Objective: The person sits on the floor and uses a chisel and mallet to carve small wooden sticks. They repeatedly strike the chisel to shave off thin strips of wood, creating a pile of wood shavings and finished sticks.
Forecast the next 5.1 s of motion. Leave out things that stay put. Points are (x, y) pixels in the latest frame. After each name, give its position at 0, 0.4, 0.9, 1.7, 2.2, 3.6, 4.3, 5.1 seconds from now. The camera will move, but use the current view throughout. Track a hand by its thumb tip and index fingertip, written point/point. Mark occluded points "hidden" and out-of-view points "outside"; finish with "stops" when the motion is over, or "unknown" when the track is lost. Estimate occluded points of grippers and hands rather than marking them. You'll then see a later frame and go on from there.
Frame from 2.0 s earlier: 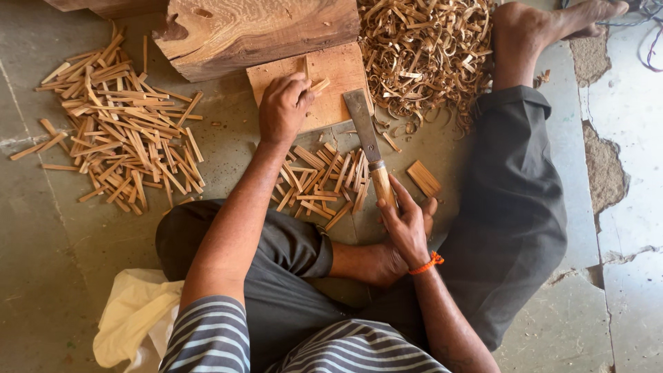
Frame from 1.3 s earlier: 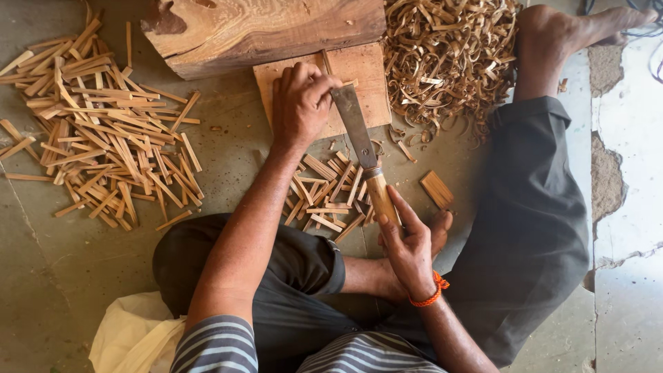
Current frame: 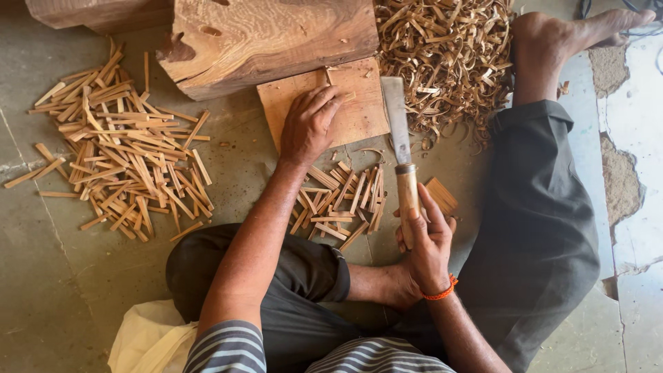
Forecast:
wooden-handled chisel: (403, 161) (377, 166) (370, 163) (361, 143) (383, 162) (391, 156) (363, 149) (403, 174)
thin wooden stick: (329, 79) (326, 78) (329, 83) (330, 79) (331, 77) (328, 80) (321, 78) (237, 88)
left hand: (332, 107)/(340, 96) (336, 104)/(339, 82) (330, 102)/(340, 101) (338, 108)/(341, 91) (340, 102)/(337, 88) (345, 109)/(336, 95) (331, 103)/(339, 97) (236, 106)/(222, 104)
right hand: (413, 213)/(420, 185) (393, 222)/(401, 193) (385, 220)/(393, 191) (380, 191)/(382, 166) (399, 217)/(406, 188) (401, 206)/(409, 179) (380, 200)/(384, 171) (416, 223)/(420, 196)

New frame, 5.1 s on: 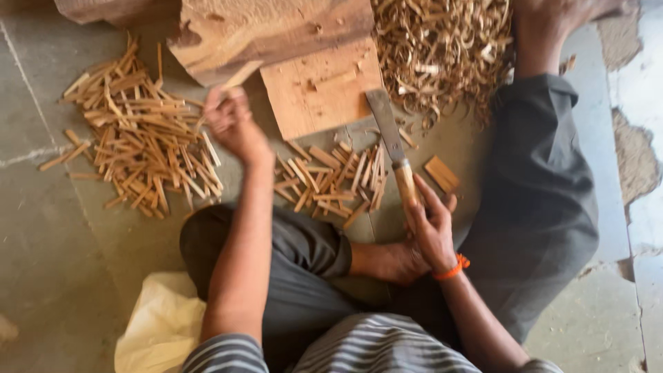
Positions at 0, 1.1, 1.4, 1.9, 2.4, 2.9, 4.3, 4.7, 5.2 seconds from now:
wooden-handled chisel: (397, 155) (406, 150) (406, 150) (406, 155) (400, 155) (397, 156) (356, 120) (399, 148) (380, 151)
thin wooden stick: hidden hidden (357, 147) (340, 109) (333, 79) (327, 70) hidden (334, 66) (333, 61)
left hand: (238, 95)/(226, 94) (350, 147)/(344, 142) (349, 136)/(354, 135) (339, 90)/(337, 92) (341, 100)/(332, 75) (344, 104)/(341, 84) (338, 99)/(342, 77) (342, 97)/(346, 86) (342, 98)/(342, 69)
right hand: (410, 201)/(415, 177) (416, 187)/(420, 166) (418, 187)/(422, 166) (417, 192)/(420, 171) (410, 198)/(416, 174) (407, 201)/(416, 175) (368, 162)/(375, 140) (407, 193)/(416, 170) (394, 200)/(401, 176)

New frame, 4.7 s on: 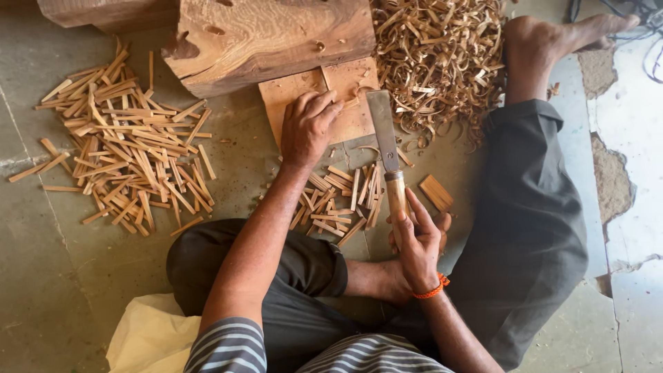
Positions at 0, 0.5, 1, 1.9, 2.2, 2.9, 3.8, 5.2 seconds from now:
wooden-handled chisel: (392, 168) (372, 171) (368, 178) (396, 161) (378, 172) (358, 146) (354, 140) (369, 165)
thin wooden stick: (325, 81) (324, 77) (326, 79) (324, 81) (319, 81) (326, 79) hidden (333, 70)
left hand: (334, 113)/(338, 103) (333, 114)/(335, 86) (328, 109)/(338, 97) (341, 113)/(333, 104) (340, 118)/(332, 99) (337, 114)/(343, 103) (337, 115)/(342, 107) (342, 117)/(347, 101)
right hand: (400, 215)/(408, 190) (387, 221)/(393, 196) (380, 226)/(387, 200) (406, 213)/(412, 185) (392, 222)/(397, 195) (369, 191)/(376, 167) (365, 185)/(370, 162) (376, 203)/(383, 176)

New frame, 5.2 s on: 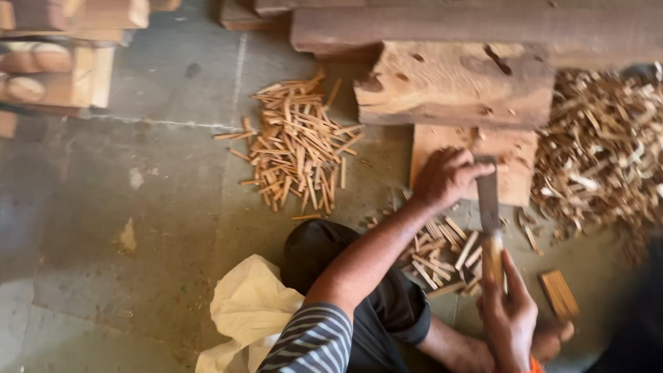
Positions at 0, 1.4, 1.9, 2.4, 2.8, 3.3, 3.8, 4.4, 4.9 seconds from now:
wooden-handled chisel: (490, 228) hidden hidden hidden (538, 202) (550, 256) (571, 281) (548, 273) (548, 277)
thin wooden stick: (476, 140) (494, 142) (494, 142) (494, 142) (494, 142) (494, 142) hidden hidden hidden

